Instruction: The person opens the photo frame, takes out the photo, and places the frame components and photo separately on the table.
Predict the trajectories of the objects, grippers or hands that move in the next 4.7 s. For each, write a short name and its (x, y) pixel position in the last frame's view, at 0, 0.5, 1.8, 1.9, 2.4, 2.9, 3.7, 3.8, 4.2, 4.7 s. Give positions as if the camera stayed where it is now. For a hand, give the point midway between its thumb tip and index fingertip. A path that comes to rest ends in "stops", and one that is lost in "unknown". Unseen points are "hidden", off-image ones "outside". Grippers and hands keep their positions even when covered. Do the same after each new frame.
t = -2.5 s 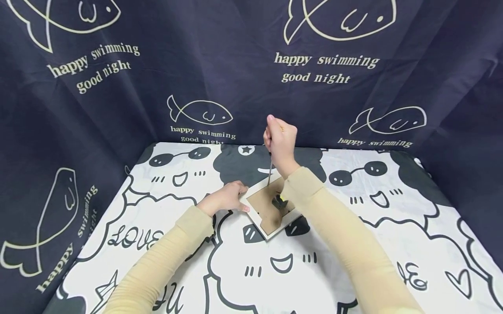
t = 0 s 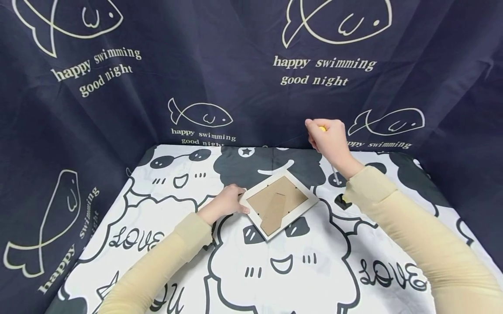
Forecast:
black and yellow screwdriver: (330, 157) (323, 163) (314, 176) (314, 175) (315, 176) (315, 177) (319, 178) (319, 179) (323, 180) (328, 182)
left hand: (252, 202) (247, 204) (264, 228) (265, 230) (266, 231) (267, 232) (265, 230) (264, 230) (262, 228) (257, 225)
right hand: (314, 131) (307, 155) (290, 166) (289, 167) (289, 168) (289, 169) (293, 171) (293, 171) (297, 172) (304, 176)

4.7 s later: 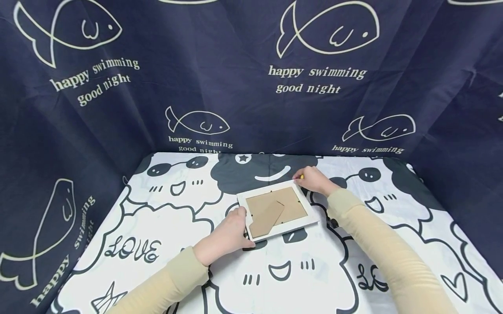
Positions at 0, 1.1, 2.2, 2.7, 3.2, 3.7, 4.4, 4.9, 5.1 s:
black and yellow screwdriver: (324, 187) (328, 190) (332, 192) (335, 195) (337, 199) (341, 203) (344, 208) stops
left hand: (255, 230) (248, 229) (246, 220) (245, 216) (243, 212) (242, 208) (242, 203) stops
right hand: (300, 181) (305, 185) (311, 186) (315, 191) (318, 197) (321, 202) (322, 209) (322, 211) (323, 213)

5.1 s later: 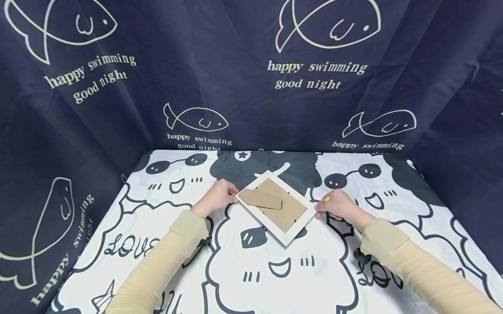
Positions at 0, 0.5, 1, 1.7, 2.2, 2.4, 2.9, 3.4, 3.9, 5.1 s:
black and yellow screwdriver: (345, 208) (346, 209) (345, 210) (354, 181) (350, 162) (348, 162) (336, 170) (317, 179) (305, 178) (293, 197)
left hand: (242, 198) (242, 199) (248, 203) (253, 201) stops
right hand: (323, 210) (323, 211) (323, 210) (353, 147) (389, 134) (392, 139) (377, 154) (355, 166) (339, 166) (319, 201)

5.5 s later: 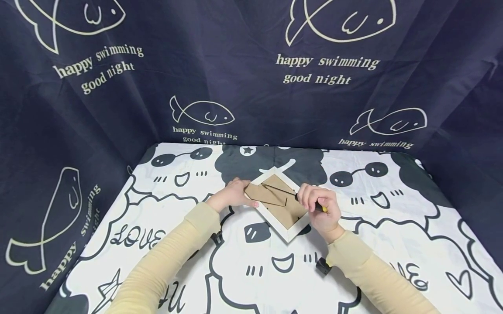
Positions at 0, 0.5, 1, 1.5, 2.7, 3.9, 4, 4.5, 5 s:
black and yellow screwdriver: (297, 196) (293, 187) (284, 173) (279, 162) (266, 144) (274, 147) (276, 152) (285, 172) (297, 183)
right hand: (321, 205) (316, 189) (304, 164) (294, 144) (269, 115) (282, 121) (287, 127) (305, 163) (320, 183)

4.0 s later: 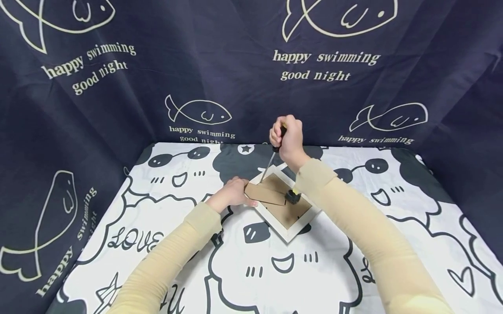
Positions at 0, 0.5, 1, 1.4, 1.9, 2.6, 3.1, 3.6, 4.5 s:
black and yellow screwdriver: (274, 152) (284, 173) (296, 184) (310, 182) (330, 171) (318, 163) (324, 172) (322, 180) (320, 182)
right hand: (285, 127) (304, 163) (320, 183) (330, 184) (327, 169) (294, 161) (291, 171) (296, 180) (297, 181)

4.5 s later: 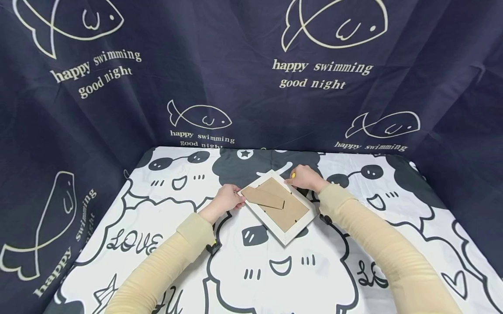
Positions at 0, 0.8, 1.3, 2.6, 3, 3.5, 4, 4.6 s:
left hand: (248, 196) (248, 194) (250, 193) (253, 185) (254, 183) (253, 184) (253, 197) (257, 220)
right hand: (294, 185) (298, 186) (299, 188) (303, 195) (303, 197) (303, 197) (300, 186) (297, 178)

